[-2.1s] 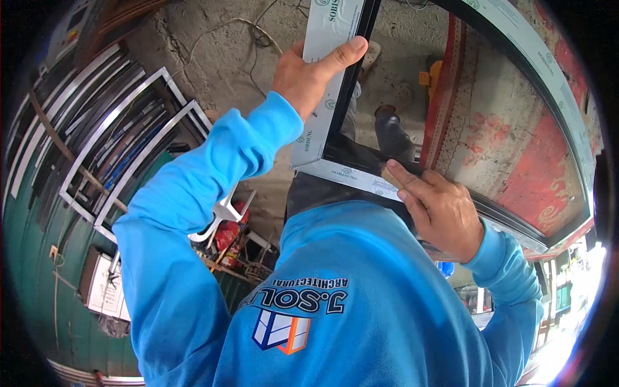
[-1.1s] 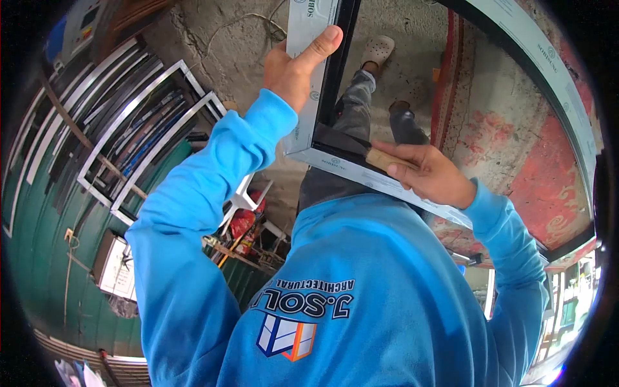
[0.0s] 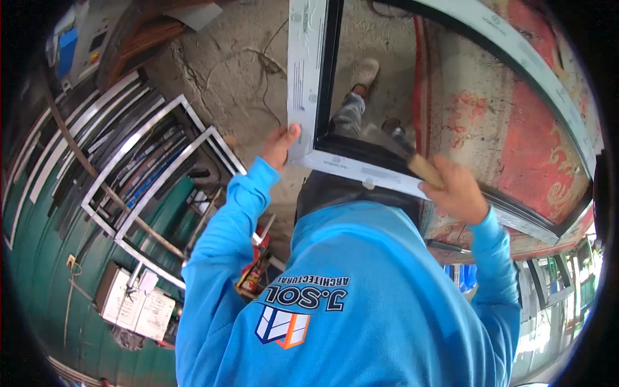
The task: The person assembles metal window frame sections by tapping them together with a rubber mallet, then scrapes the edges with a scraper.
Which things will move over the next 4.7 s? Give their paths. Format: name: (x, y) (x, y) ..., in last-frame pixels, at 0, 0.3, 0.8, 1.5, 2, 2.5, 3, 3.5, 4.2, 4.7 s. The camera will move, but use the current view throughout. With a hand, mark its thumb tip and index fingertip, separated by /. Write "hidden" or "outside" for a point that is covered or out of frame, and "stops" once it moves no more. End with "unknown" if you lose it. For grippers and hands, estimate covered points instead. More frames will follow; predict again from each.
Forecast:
black window frame with white protective film: (440, 106) (481, 125) (510, 329) (452, 302) (496, 186) (462, 225) (468, 211) (496, 177) (483, 210) (474, 217)
scraper with wooden handle: (411, 161) (467, 200) (569, 324) hidden hidden hidden hidden hidden hidden hidden
left hand: (293, 124)/(306, 125) (290, 131)/(299, 128) (267, 315)/(300, 303) (207, 327)/(269, 277) (313, 162)/(308, 130) (331, 163)/(336, 141) (327, 161)/(329, 141) (312, 145)/(313, 131) (318, 123)/(335, 116) (323, 128)/(340, 125)
right hand: (426, 185)/(432, 163) (464, 228)/(476, 216) (549, 325)/(560, 322) unknown

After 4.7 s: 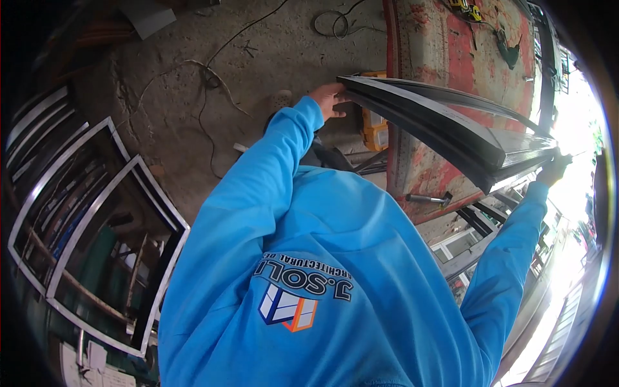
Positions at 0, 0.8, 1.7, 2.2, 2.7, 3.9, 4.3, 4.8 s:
black window frame with white protective film: (459, 126) (458, 131) (460, 132) (459, 129) (465, 118) (459, 98) (494, 130) hidden
left hand: (346, 83)/(351, 86) (336, 84)/(348, 84) (338, 83)/(352, 84) (335, 81)/(346, 80) (334, 81)/(340, 82) (335, 93)/(333, 88) (460, 186)/(472, 148) unknown

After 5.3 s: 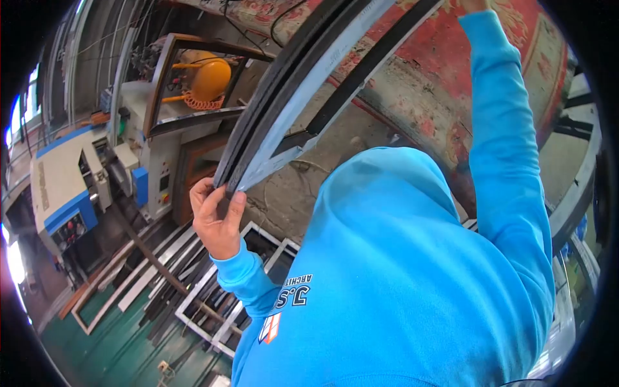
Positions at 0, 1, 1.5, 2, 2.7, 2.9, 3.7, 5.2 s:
black window frame with white protective film: hidden (321, 102) (319, 111) (313, 111) (298, 90) (301, 82) (302, 86) (389, 8)
scraper with wooden handle: hidden (364, 134) (350, 131) (353, 130) (347, 147) (345, 145) (295, 148) (394, 143)

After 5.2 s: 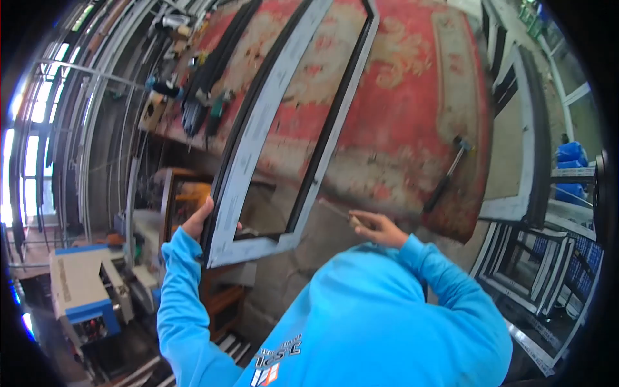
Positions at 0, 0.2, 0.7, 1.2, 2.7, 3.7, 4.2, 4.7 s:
black window frame with white protective film: (295, 121) (300, 100) (335, 64) (314, 62) (284, 200) (413, 124) (363, 102) (352, 133)
scraper with wooden handle: (346, 216) (363, 201) (385, 158) (414, 134) hidden (375, 261) (368, 223) (350, 229)
left hand: (208, 195)/(235, 203) (238, 156)/(235, 148) (332, 39)/(318, 28) (276, 106)/(277, 80) (190, 258)/(257, 278) (379, 106)/(383, 96) (297, 157)/(298, 141) (295, 178)/(291, 168)
right hand: (357, 231)/(351, 213) (370, 216)/(366, 200) (385, 169)/(383, 154) (410, 143)/(412, 136) (397, 341)/(400, 330) (374, 250)/(371, 244) (359, 215)/(363, 215) (338, 228)/(348, 226)

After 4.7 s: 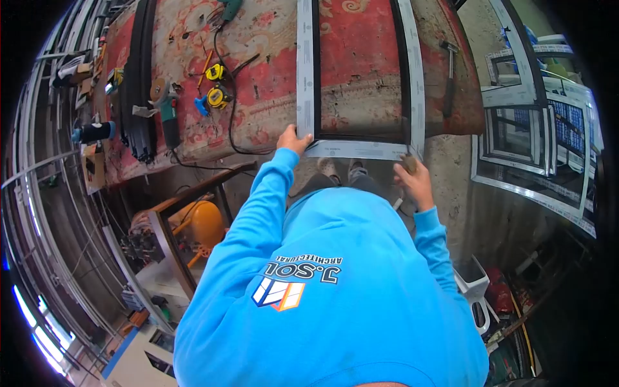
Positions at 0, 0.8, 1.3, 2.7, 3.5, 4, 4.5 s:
black window frame with white protective film: (360, 63) (368, 108) (372, 125) (363, 119) (368, 131) stops
scraper with wooden handle: (407, 161) (388, 177) (373, 176) (364, 174) stops
left hand: (309, 137)/(296, 129) (333, 189)/(323, 184) (335, 138)/(327, 143) (336, 145)/(328, 147) (335, 152)/(332, 156) stops
right hand: (397, 164)/(400, 158) (393, 190)/(395, 177) (392, 181)/(374, 171) (380, 175)/(362, 169) (385, 181)/(364, 172) (385, 182)/(365, 172) (381, 183)/(365, 174)

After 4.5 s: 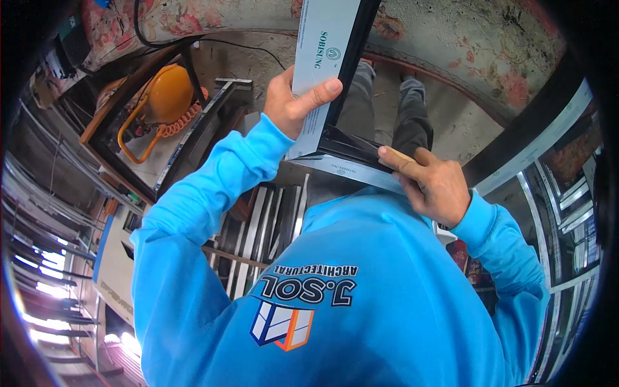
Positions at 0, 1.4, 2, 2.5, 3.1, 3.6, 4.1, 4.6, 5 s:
black window frame with white protective film: (435, 87) (437, 94) (431, 103) (440, 106) stops
scraper with wooden handle: (379, 151) (370, 159) (360, 165) (369, 172) (363, 164) (397, 146) (397, 138) (385, 140) (378, 129)
left hand: (339, 87)/(330, 76) (336, 83)/(329, 72) (334, 83)/(324, 71) (336, 83)/(326, 69) (334, 81)/(325, 69) (335, 82)/(323, 69) (335, 85)/(322, 68) (334, 100)/(324, 82) (334, 90)/(330, 77)
right hand: (403, 179)/(385, 151) (394, 185)/(377, 154) (377, 186)/(365, 153) (391, 195)/(374, 159) (373, 182)/(364, 147) (409, 171)/(402, 145) (415, 163)/(413, 138) (398, 156)/(391, 130) (388, 139)/(383, 120)

